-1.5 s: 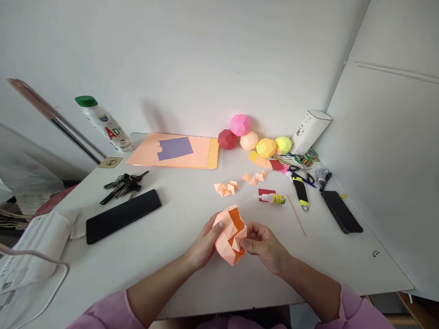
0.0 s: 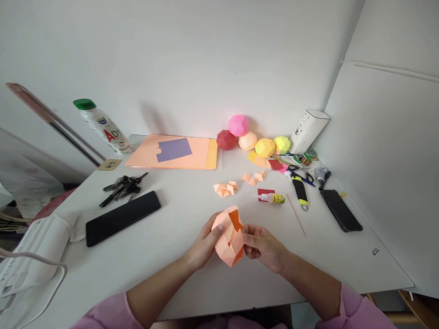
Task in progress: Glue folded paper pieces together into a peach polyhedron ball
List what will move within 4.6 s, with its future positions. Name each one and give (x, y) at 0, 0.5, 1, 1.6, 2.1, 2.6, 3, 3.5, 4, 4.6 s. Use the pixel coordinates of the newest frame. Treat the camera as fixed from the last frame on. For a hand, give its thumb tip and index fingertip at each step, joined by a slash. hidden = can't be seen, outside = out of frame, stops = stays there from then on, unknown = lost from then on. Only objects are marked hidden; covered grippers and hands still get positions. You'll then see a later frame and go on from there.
right hand: (241, 236)/(247, 240) (239, 243)/(247, 240) (240, 241)/(245, 241) (239, 240)/(246, 242) (240, 240)/(241, 234) (239, 241)/(247, 238) (238, 244)/(240, 239) (236, 246)/(241, 241) stops

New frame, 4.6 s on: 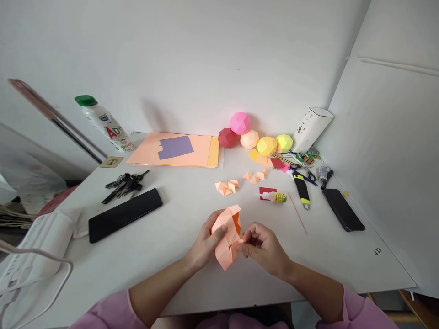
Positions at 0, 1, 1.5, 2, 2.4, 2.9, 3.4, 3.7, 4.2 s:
left hand: (227, 222)/(232, 214) (232, 224)/(237, 217) (233, 225)/(238, 217) (232, 221)/(241, 219) (229, 219)/(235, 216) stops
right hand: (237, 246)/(246, 244) (238, 242)/(245, 239) (238, 241)/(247, 238) (240, 239)/(244, 231) (236, 247)/(242, 233) (235, 248)/(242, 232) (235, 248)/(242, 232) (235, 247)/(243, 232) (236, 251)/(242, 229)

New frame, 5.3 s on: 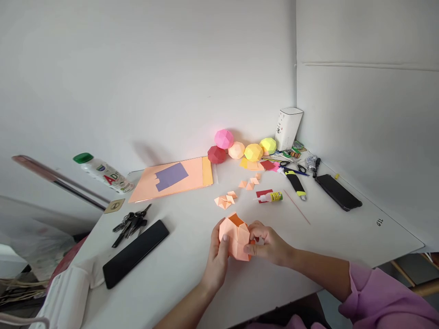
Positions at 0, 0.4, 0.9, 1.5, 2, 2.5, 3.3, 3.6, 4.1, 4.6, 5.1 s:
unfinished peach paper polyhedron ball: (235, 237) (238, 239) (240, 243) (243, 245) (247, 237) (246, 230) (241, 234) (240, 235) (241, 239) stops
left hand: (224, 230)/(227, 219) (228, 232)/(229, 220) (235, 234)/(234, 222) (240, 237)/(239, 223) (240, 239)/(237, 220) (251, 247)/(240, 220) (228, 225)/(249, 223) (228, 228)/(248, 223) (232, 233)/(244, 223) (235, 235)/(246, 224) (236, 237)/(240, 220)
right hand: (242, 251)/(253, 251) (246, 238)/(249, 246) (244, 243)/(253, 250) (245, 239)/(251, 246) (253, 221)/(256, 232) (253, 219)/(257, 232) (246, 253)/(250, 260) (244, 256)/(247, 259) (245, 249)/(247, 248) (246, 251)/(252, 252) (247, 246)/(255, 252)

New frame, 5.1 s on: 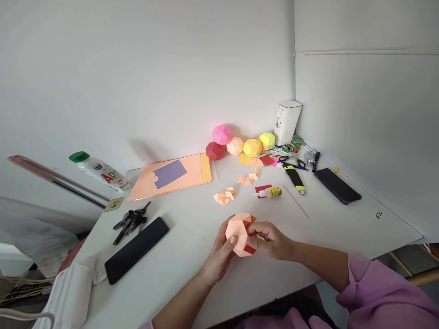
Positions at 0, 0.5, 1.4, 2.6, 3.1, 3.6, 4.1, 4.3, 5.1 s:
unfinished peach paper polyhedron ball: (241, 235) (239, 231) (210, 211) (216, 215) (211, 212) (213, 213) (217, 216) (218, 218) (222, 221)
folded peach paper piece: (230, 193) (230, 193) (225, 196) (232, 202) (229, 204) (229, 203) (238, 210) (238, 208) (239, 213)
left hand: (234, 232)/(239, 216) (226, 220)/(244, 218) (195, 208)/(207, 202) (199, 206)/(216, 200) (193, 206)/(211, 198) (195, 205)/(214, 198) (199, 208)/(219, 203) (201, 208)/(222, 204) (204, 210)/(224, 205)
right hand: (246, 241)/(254, 246) (253, 223)/(247, 233) (229, 201)/(224, 197) (235, 201)/(232, 200) (235, 204)/(227, 204) (233, 204)/(228, 204) (241, 207)/(242, 205) (243, 208)/(244, 205) (238, 218)/(239, 213)

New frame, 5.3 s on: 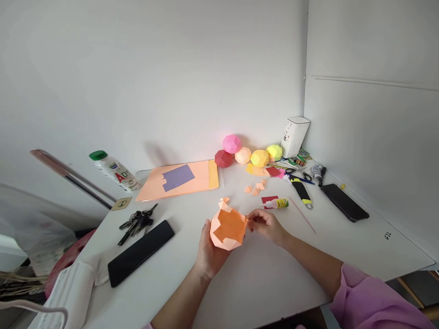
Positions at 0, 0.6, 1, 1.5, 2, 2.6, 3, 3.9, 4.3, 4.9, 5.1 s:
small glue bottle with yellow label: (278, 203) (278, 203) (275, 204) (276, 195) (276, 195) (272, 206) (267, 214) stops
left hand: (210, 216)/(228, 211) (209, 216)/(224, 211) (209, 217)/(227, 212) (213, 218)/(236, 215) (215, 218)/(237, 217) stops
right hand: (248, 222)/(249, 221) (246, 228)/(246, 226) (273, 207)/(265, 199) (276, 201)/(273, 193) (272, 202)/(274, 190) (270, 205)/(270, 203) (262, 218)/(267, 214) (260, 223)/(266, 217) stops

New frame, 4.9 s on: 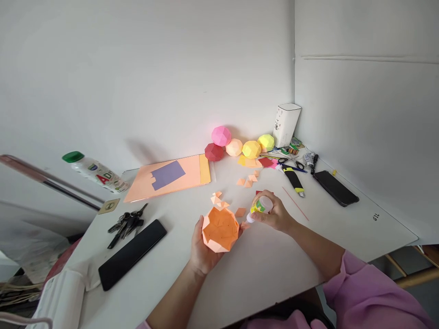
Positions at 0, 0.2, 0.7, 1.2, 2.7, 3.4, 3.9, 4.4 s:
unfinished peach paper polyhedron ball: (220, 229) (220, 229) (220, 230) (220, 229) (230, 237) stops
small glue bottle with yellow label: (259, 208) (258, 209) (258, 209) (258, 209) (269, 251) (263, 255) (263, 254) (260, 259)
left hand: (205, 214)/(229, 213) (205, 214)/(229, 213) (204, 214)/(228, 212) (204, 214)/(227, 211) (217, 224)/(233, 217) (218, 225)/(233, 219) (219, 225)/(236, 220) (219, 224)/(239, 221)
right hand: (250, 216)/(257, 208) (250, 217)/(258, 209) (250, 216)/(257, 208) (250, 217)/(256, 209) (261, 277)/(268, 236) (248, 284)/(259, 245) (249, 282)/(259, 243) (250, 293)/(259, 246)

